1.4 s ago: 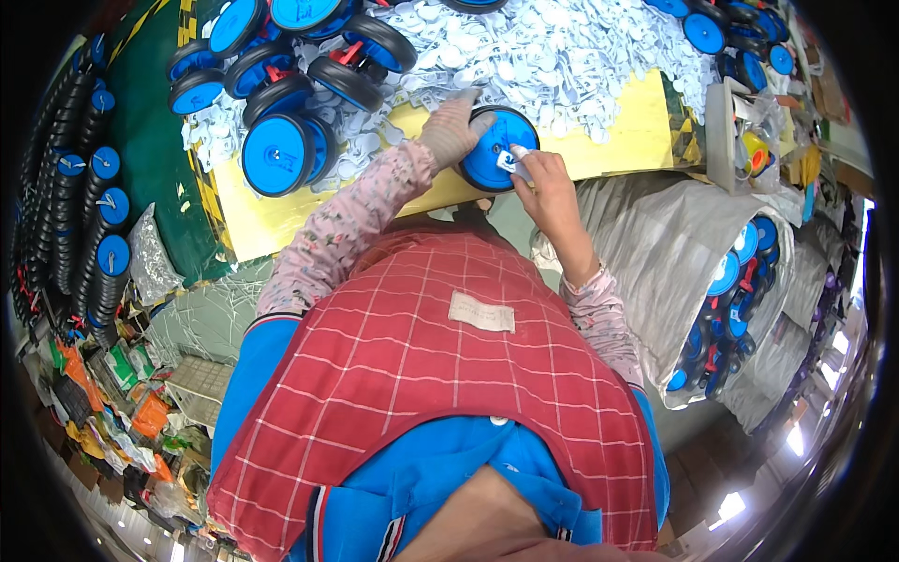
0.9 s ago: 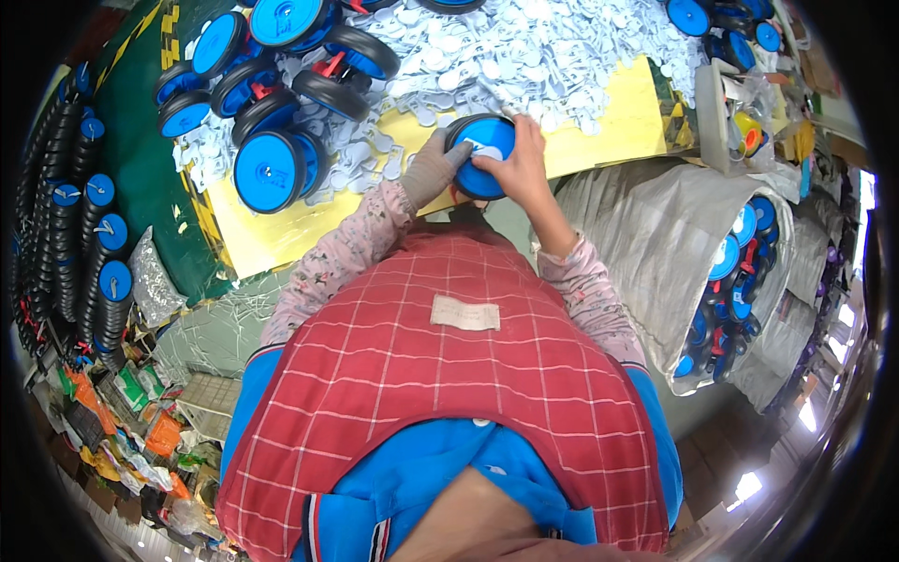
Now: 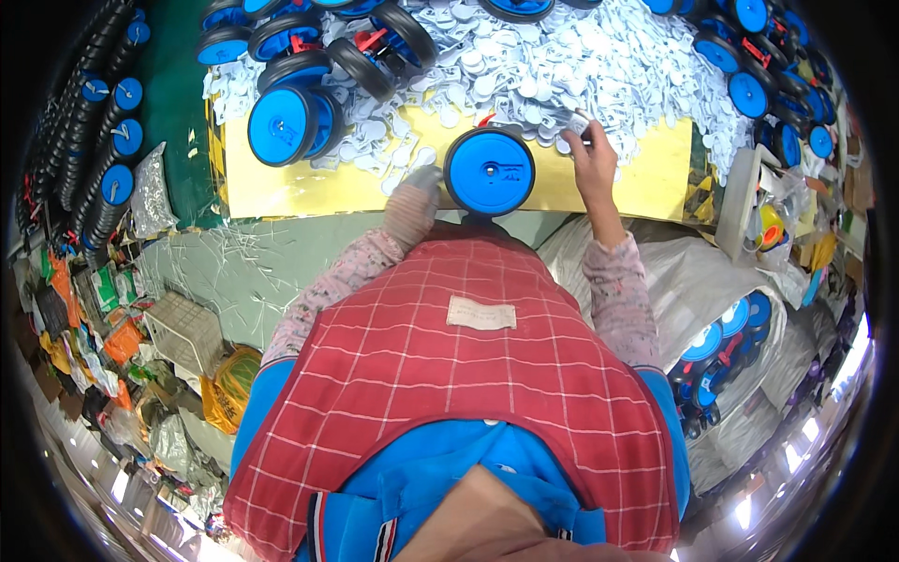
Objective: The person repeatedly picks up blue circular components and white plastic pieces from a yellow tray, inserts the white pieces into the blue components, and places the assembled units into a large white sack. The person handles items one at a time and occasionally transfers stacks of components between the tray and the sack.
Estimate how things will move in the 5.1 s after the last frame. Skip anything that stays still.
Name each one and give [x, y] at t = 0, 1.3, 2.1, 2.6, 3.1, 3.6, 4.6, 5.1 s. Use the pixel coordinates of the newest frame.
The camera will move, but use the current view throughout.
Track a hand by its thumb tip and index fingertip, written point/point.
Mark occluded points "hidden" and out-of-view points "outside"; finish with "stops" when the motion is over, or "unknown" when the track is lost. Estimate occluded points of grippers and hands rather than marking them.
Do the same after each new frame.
blue double wheel assembly: [489, 171] [485, 167] [689, 393] stops
blue double wheel assembly: [381, 49] [381, 49] [374, 47] [345, 239] [435, 156] [431, 156] [439, 163] [448, 160]
white plastic clip: [576, 126] [473, 148] [696, 388] stops
white plastic clip: hidden hidden hidden [429, 154] [444, 165] [412, 152] hidden hidden
white plastic clip: hidden hidden hidden hidden hidden hidden [495, 126] [463, 167]
left hand: [439, 189]/[444, 172] [468, 148]/[475, 140] [345, 74]/[371, 49] [321, 224]/[328, 211] [403, 133]/[411, 131] [400, 143]/[416, 140] [414, 193]/[424, 173] [414, 144]/[419, 137]
right hand: [566, 136]/[571, 122] [474, 166]/[505, 130] [667, 249]/[677, 235] [439, 163]/[435, 151] [454, 175]/[455, 154] [415, 171]/[417, 145] [510, 132]/[508, 118] [474, 179]/[477, 157]

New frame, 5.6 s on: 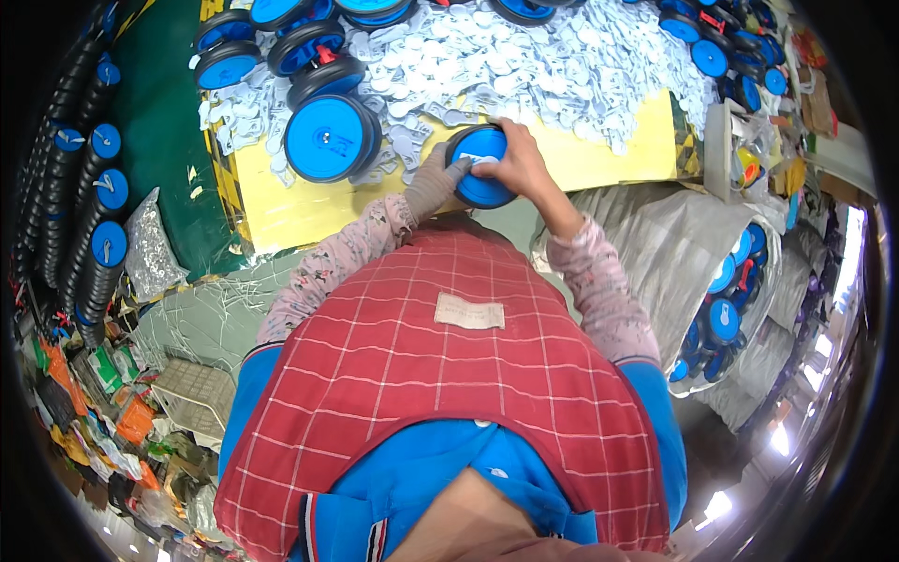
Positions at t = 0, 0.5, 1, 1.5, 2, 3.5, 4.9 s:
blue double wheel assembly: [482, 166] [497, 186] [602, 158] [576, 154] stops
blue double wheel assembly: [330, 138] [330, 138] [330, 138] [320, 147] [327, 199] [326, 192] [367, 181]
white plastic clip: [478, 160] [480, 180] [601, 151] stops
white plastic clip: hidden hidden hidden [487, 115] [473, 147] hidden hidden
white plastic clip: hidden hidden hidden hidden hidden [332, 111] [360, 185]
left hand: [469, 160]/[457, 147] [468, 169]/[457, 152] [388, 172]/[369, 157] [276, 161]/[292, 149] [307, 144]/[305, 132] [316, 231]/[314, 217] [313, 176]/[308, 146]
right hand: [475, 168]/[491, 124] [475, 174]/[487, 129] [605, 130]/[611, 117] [484, 135]/[486, 122] [469, 156]/[473, 137] [357, 117]/[351, 95] [412, 164]/[410, 144]

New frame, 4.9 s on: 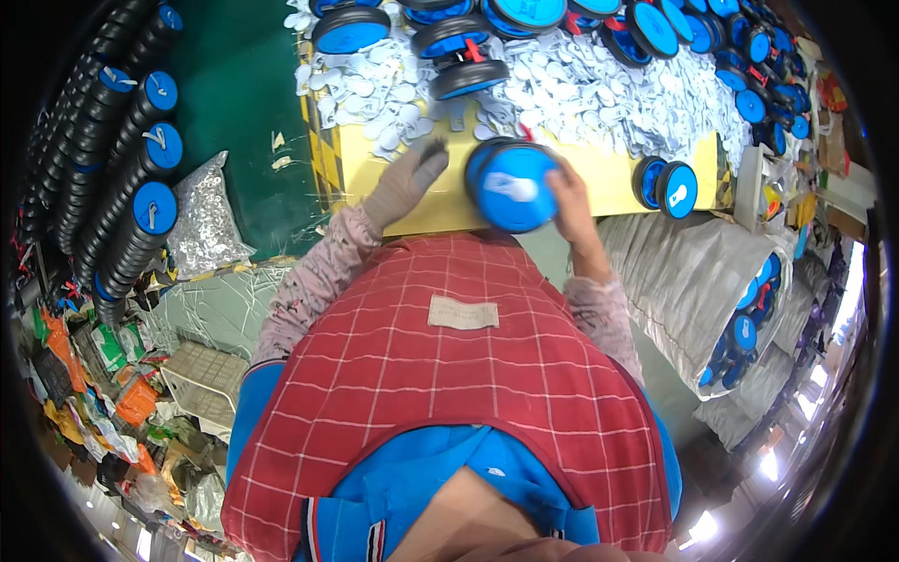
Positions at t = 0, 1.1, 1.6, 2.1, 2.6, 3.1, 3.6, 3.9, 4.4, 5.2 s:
blue double wheel assembly: [513, 184] [634, 180] [634, 180] [634, 180] [634, 180] [634, 180] [634, 180] [634, 180] [654, 184] [768, 307]
blue double wheel assembly: [459, 58] [456, 187] [464, 185] [459, 186] [455, 180] [458, 180] [462, 185] [449, 182] [568, 224] [745, 292]
white plastic clip: [511, 187] [653, 177] [653, 177] [653, 177] [653, 177] [653, 177] [653, 177] [653, 177] [661, 178] hidden
white plastic clip: hidden [521, 167] [469, 193] [447, 183] hidden hidden hidden hidden hidden hidden
white plastic clip: hidden hidden hidden hidden [450, 116] [464, 180] [456, 179] [434, 171] [585, 225] hidden
left hand: [450, 168]/[440, 137] [430, 191]/[410, 171] [436, 159]/[446, 161] [442, 187]/[430, 163] [428, 210]/[437, 193] [457, 139]/[457, 122] [442, 175]/[438, 161] [432, 171]/[434, 155] [577, 215]/[576, 206] [505, 82]/[502, 77]
right hand: [545, 176]/[535, 155] [513, 169]/[521, 153] [474, 206]/[471, 187] [446, 191]/[455, 140] [466, 113]/[452, 110] [480, 188]/[472, 170] [451, 183]/[465, 150] [438, 181]/[449, 139] [642, 199]/[610, 189] [773, 294]/[779, 294]

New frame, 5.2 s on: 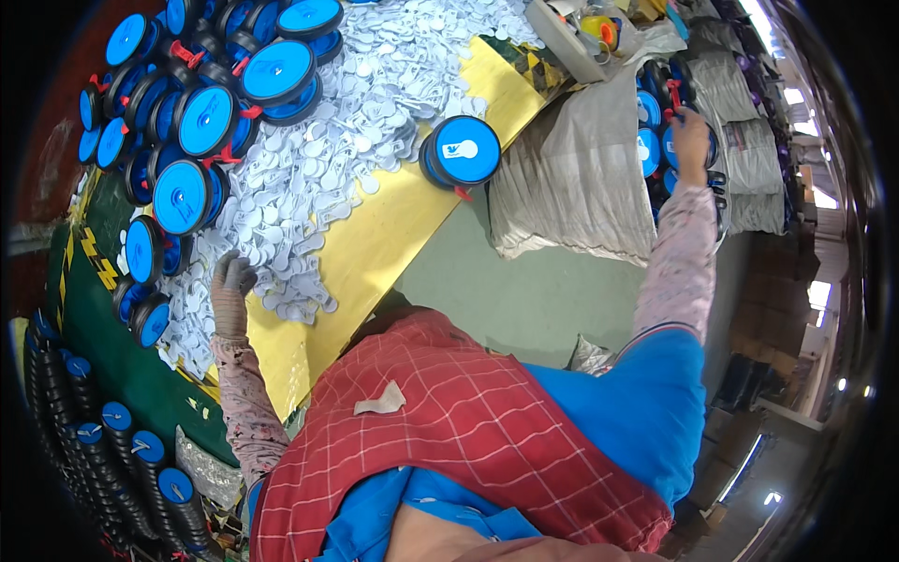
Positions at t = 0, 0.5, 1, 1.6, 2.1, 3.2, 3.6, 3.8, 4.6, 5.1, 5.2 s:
blue double wheel assembly: [190, 197] [190, 197] [236, 321] [280, 340] [272, 352] [263, 357] [284, 334] [277, 351] [406, 208] [411, 193] [411, 193]
blue double wheel assembly: [142, 312] [142, 312] [142, 312] [142, 312] [142, 312] [142, 312] [142, 312] [142, 312] [150, 296] [216, 382] [252, 381]
white plastic clip: hidden hidden [324, 237] [281, 345] [276, 339] hidden hidden hidden hidden hidden hidden
white plastic clip: hidden hidden hidden hidden hidden [264, 334] [261, 365] [262, 358] [394, 206] [408, 189] [408, 189]
left hand: [241, 258]/[243, 248] [195, 235]/[195, 234] [224, 327]/[218, 317] [251, 338]/[252, 330] [266, 344]/[270, 328] [255, 345]/[235, 333] [263, 335]/[267, 321] [267, 344]/[271, 330] [163, 314]/[143, 308] [207, 365]/[201, 348] [240, 354]/[239, 340]
right hand: [681, 123]/[688, 115] [443, 206]/[437, 199] [333, 238]/[324, 231] [296, 346]/[277, 338] [278, 347]/[259, 332] [284, 319]/[268, 305] [290, 350]/[271, 345] [279, 356]/[265, 347] [409, 174]/[410, 163] [295, 243]/[299, 223] [296, 239]/[295, 224]

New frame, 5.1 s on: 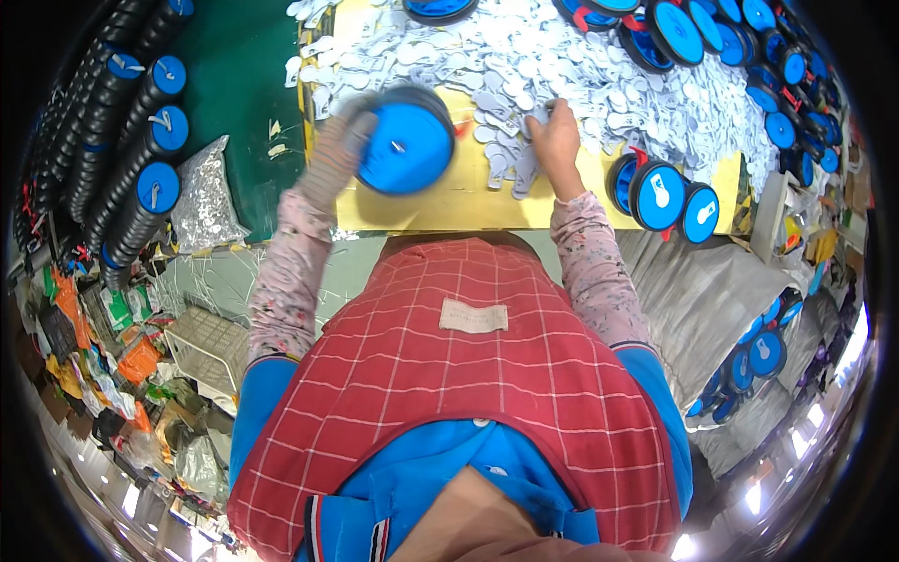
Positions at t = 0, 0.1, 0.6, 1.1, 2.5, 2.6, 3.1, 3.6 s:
blue double wheel assembly: [403, 140] [428, 177] [449, 167] [447, 171] [461, 164] [449, 165] [440, 158] [443, 157]
white plastic clip: [541, 114] [554, 113] [469, 164] [454, 167] hidden hidden hidden hidden
white plastic clip: hidden hidden hidden hidden [457, 156] [454, 157] [421, 140] hidden
left hand: [378, 115]/[380, 96] [413, 140]/[416, 129] [421, 155]/[422, 147] [439, 164]/[435, 149] [435, 146]/[442, 138] [434, 151]/[441, 141] [420, 144]/[429, 135] [428, 158]/[442, 142]
right hand: [533, 117]/[551, 109] [543, 117]/[553, 108] [477, 185]/[475, 166] [445, 174]/[455, 129] [446, 177]/[451, 157] [444, 170]/[456, 142] [428, 161]/[448, 112] [430, 156]/[445, 118]

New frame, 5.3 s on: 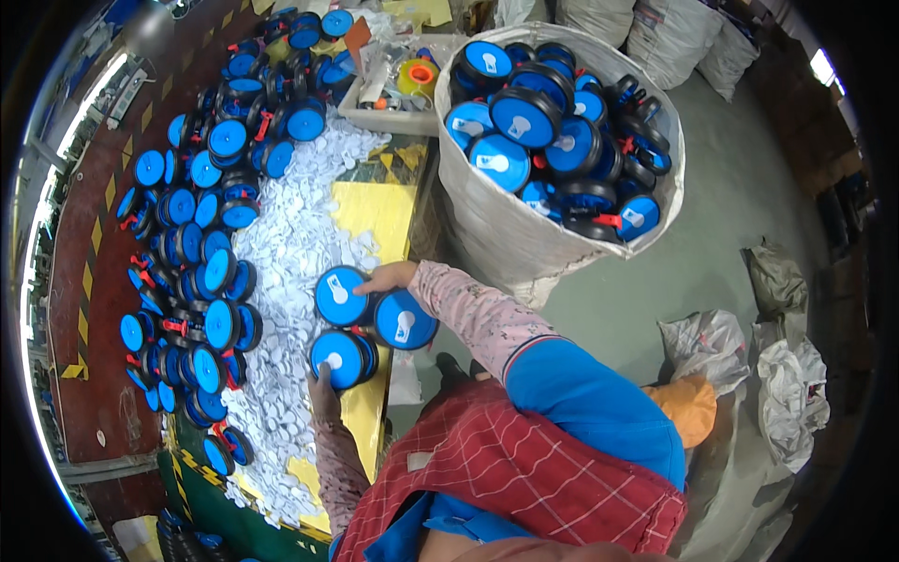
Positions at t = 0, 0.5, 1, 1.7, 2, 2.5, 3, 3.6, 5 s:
blue double wheel assembly: [402, 319] outside [559, 52] [539, 51] hidden hidden hidden hidden hidden
blue double wheel assembly: [343, 360] [321, 328] [457, 28] [538, 176] hidden hidden hidden hidden hidden
blue double wheel assembly: [226, 451] [226, 451] [226, 451] [226, 451] [226, 451] [226, 451] [226, 451] [272, 478] [336, 476]
white plastic clip: [330, 362] [313, 335] [459, 44] [539, 164] hidden hidden hidden hidden hidden
white plastic clip: hidden hidden hidden hidden hidden hidden [317, 391] [309, 393] [339, 473]
left hand: [322, 364]/[324, 359] [295, 337]/[295, 327] [430, 39]/[422, 22] [422, 114]/[414, 107] [378, 313]/[373, 313] [381, 453]/[383, 446] [297, 435]/[296, 432] [260, 500]/[264, 485] [333, 480]/[337, 471]
right hand: [354, 296]/[373, 286] [518, 17]/outside [576, 66]/[570, 54] [585, 52]/[572, 39] [513, 63]/[485, 51] [350, 405]/[338, 402] [324, 397]/[310, 389] [317, 394]/[308, 396] [340, 480]/[314, 455]

